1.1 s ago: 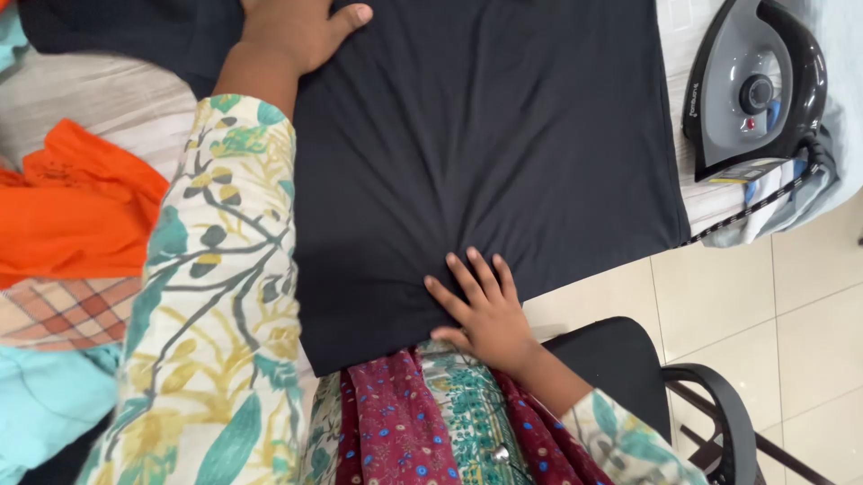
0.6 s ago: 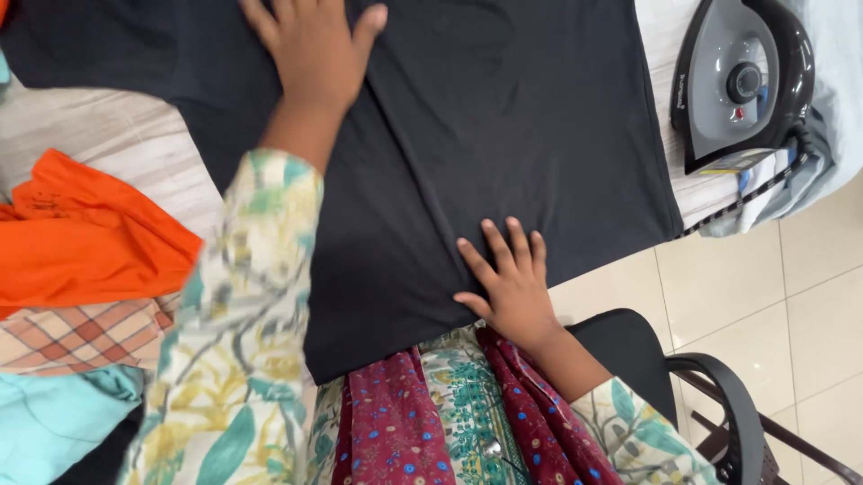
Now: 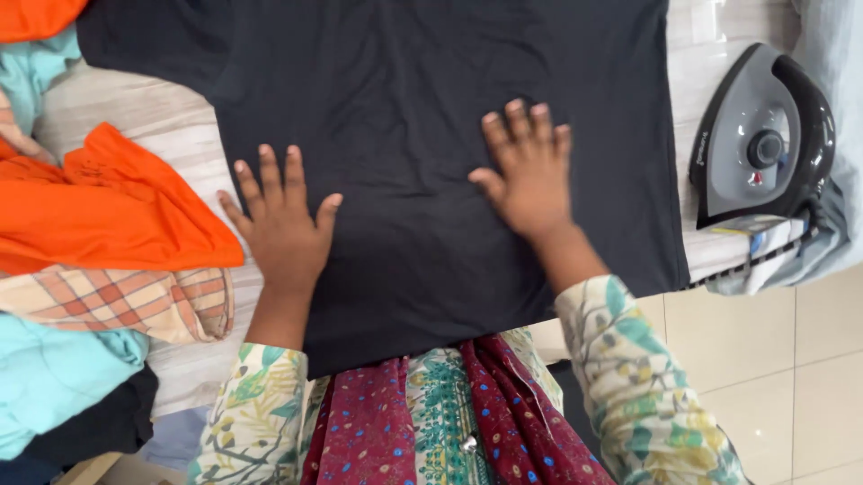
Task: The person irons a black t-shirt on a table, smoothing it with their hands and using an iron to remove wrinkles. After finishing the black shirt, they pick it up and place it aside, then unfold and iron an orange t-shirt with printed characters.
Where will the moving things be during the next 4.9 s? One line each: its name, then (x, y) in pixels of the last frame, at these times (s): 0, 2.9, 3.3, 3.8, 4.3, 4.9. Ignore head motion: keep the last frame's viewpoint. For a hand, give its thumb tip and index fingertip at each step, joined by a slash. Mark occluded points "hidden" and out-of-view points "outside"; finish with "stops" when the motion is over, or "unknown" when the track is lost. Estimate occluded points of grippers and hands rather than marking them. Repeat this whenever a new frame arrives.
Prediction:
grey and black iron: (762, 141) (762, 141) (762, 141) (762, 141) (829, 122) (853, 167)
left hand: (339, 194)/(291, 151) (357, 77)/(316, 50) (394, 163)/(350, 118) (371, 216)/(327, 168) (366, 216)/(321, 167) (376, 220)/(334, 174)
right hand: (474, 170)/(496, 111) (468, 71)/(499, 3) (546, 102)/(574, 47) (578, 200)/(611, 152) (775, 133)/(855, 90) outside/(862, 145)

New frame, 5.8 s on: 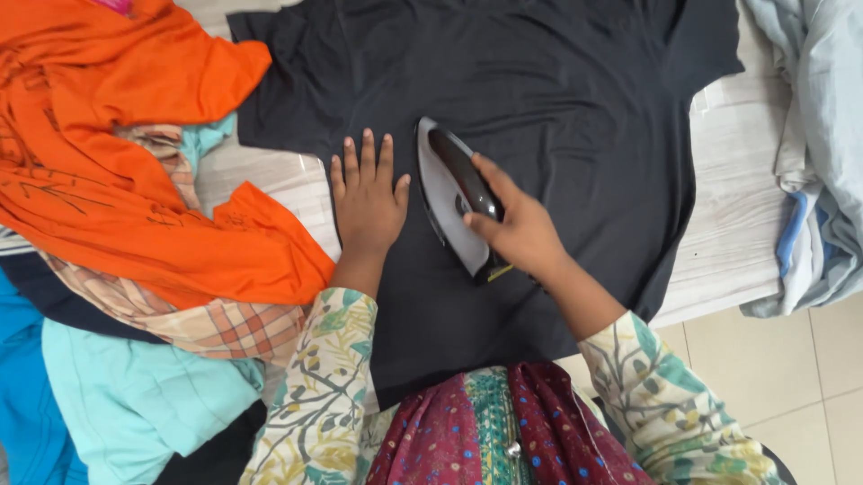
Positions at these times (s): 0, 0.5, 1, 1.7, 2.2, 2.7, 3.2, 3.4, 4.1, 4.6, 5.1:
grey and black iron: (461, 198) (511, 186) (525, 180) (583, 168) (612, 161) (675, 140) (751, 166) (785, 185) (501, 210) (548, 176) (599, 176)
left hand: (406, 178)/(385, 140) (406, 179)/(386, 140) (395, 188)/(372, 149) (386, 190)/(361, 153) (527, 153)/(504, 114) (518, 159)/(494, 120) (516, 159)/(492, 122) (516, 158)/(489, 117) (422, 217)/(389, 177) (415, 222)/(392, 181) (415, 223)/(394, 182)
right hand: (469, 219)/(480, 152) (516, 208)/(531, 144) (529, 199)/(543, 135) (589, 187)/(599, 125) (617, 176)/(629, 116) (683, 152)/(692, 95) (755, 177)/(775, 120) (786, 193)/(820, 139) (507, 240)/(517, 169) (560, 199)/(569, 138) (608, 201)/(622, 140)

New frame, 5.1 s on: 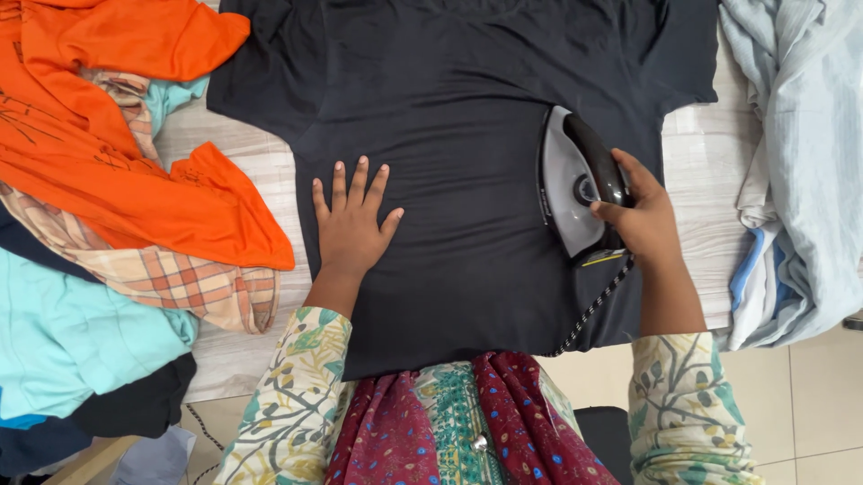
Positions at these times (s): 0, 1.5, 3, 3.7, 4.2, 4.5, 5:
grey and black iron: (585, 186) hidden (572, 141) (534, 88) (501, 170) (485, 125) (476, 86)
left hand: (400, 212)/(384, 168) (558, 277)/(563, 224) (549, 262)/(547, 227) (537, 266)/(541, 231) (479, 262)/(470, 216) (475, 263)/(464, 215) (468, 259)/(456, 212)

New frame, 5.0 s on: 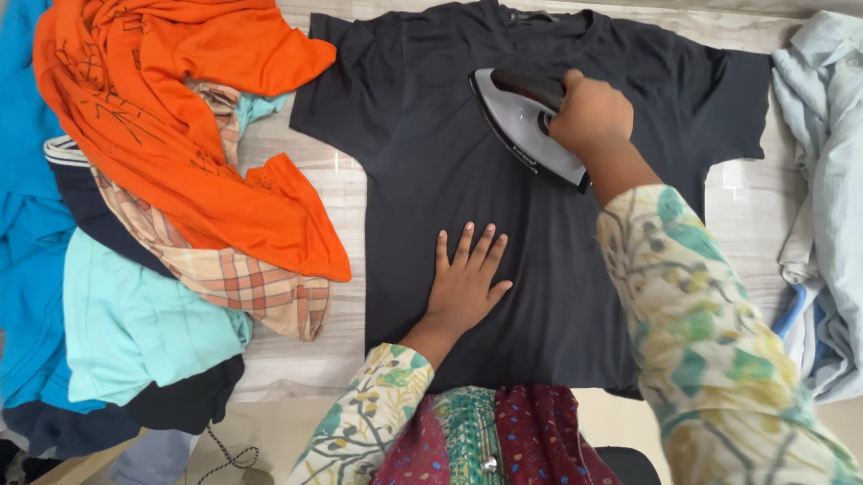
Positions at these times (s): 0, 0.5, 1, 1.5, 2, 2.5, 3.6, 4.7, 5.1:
black t-shirt: (533, 195) (533, 195) (533, 195) (533, 195) (533, 195) (533, 195) (531, 179) (532, 130) (534, 122)
grey and black iron: (537, 121) (473, 258) (607, 263) (543, 321) (733, 288) (817, 275) (770, 106) stops
left hand: (508, 282)/(501, 235) (406, 201)/(401, 165) (405, 197)/(401, 160) (422, 229)/(404, 189) (411, 222)/(393, 181) (410, 222)/(391, 181) (412, 132)/(373, 91) (417, 49)/(381, 0) (421, 37)/outside
right hand: (564, 118)/(569, 99) (486, 259)/(519, 239) (601, 241)/(639, 239) (505, 305)/(531, 276) (687, 278)/(714, 273) (792, 269)/(821, 268) (652, 123)/(685, 85) (674, 55)/(711, 12) (676, 45)/(716, 4)

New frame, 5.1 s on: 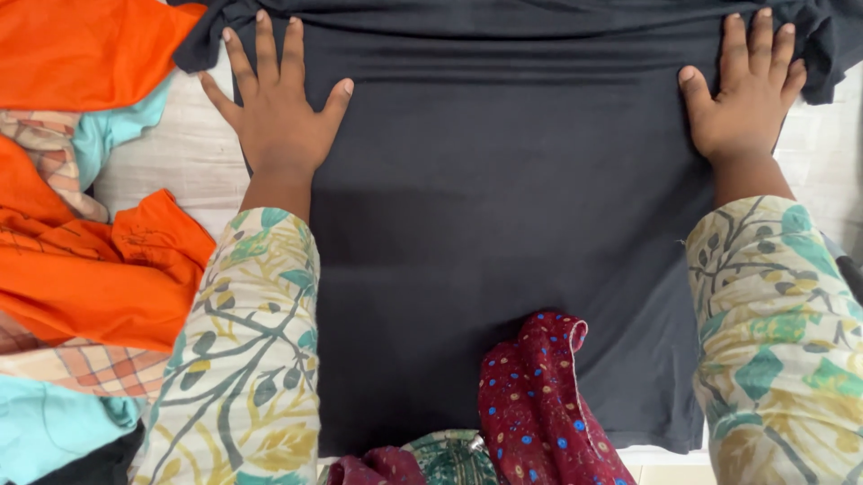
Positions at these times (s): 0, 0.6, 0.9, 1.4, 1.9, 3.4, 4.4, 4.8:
black t-shirt: (506, 168) (492, 194) (480, 243) stops
grey and black iron: (847, 269) (847, 269) (847, 269) (847, 269) (847, 269) (301, 361) (502, 286) (516, 284)
left hand: (347, 90)/(292, 24) (348, 121)/(289, 66) (425, 250)/(374, 198) (397, 362)/(360, 319) (390, 393)/(363, 354) (294, 230)/(276, 187) (301, 229)/(285, 190) (451, 230)/(430, 185)
right hand: (682, 77)/(735, 20) (617, 99)/(670, 50) (491, 256)/(523, 203) (625, 353)/(670, 315) (717, 400)/(756, 377) (319, 344)/(345, 268) (509, 288)/(546, 225) (520, 285)/(556, 220)

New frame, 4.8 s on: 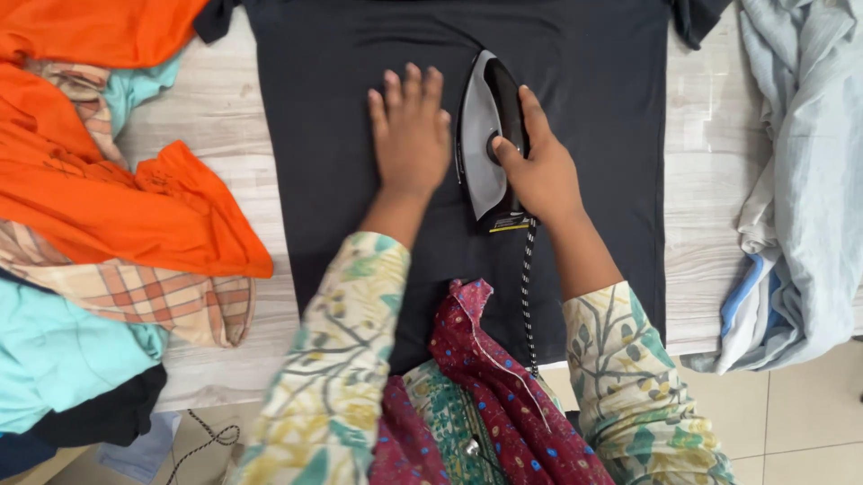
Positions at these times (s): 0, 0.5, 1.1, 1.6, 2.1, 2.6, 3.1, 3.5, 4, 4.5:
grey and black iron: (494, 141) (516, 140) (556, 140) (603, 140) (632, 142) (602, 177) (377, 136) (429, 98) (540, 63) (548, 71)
left hand: (435, 117)/(417, 70) (442, 140)/(429, 99) (437, 144)/(424, 102) (435, 145)/(422, 104) (436, 143)/(421, 102) (436, 144)/(420, 97) (339, 145)/(312, 91) (359, 88)/(323, 26) (353, 64)/(324, 11) (346, 68)/(321, 14)
right hand: (497, 143)/(529, 85) (521, 135)/(547, 77) (566, 130)/(596, 74) (622, 133)/(652, 83) (652, 133)/(684, 90) (609, 168)/(631, 124) (388, 156)/(389, 90) (432, 102)/(446, 38) (536, 55)/outside (549, 61)/outside

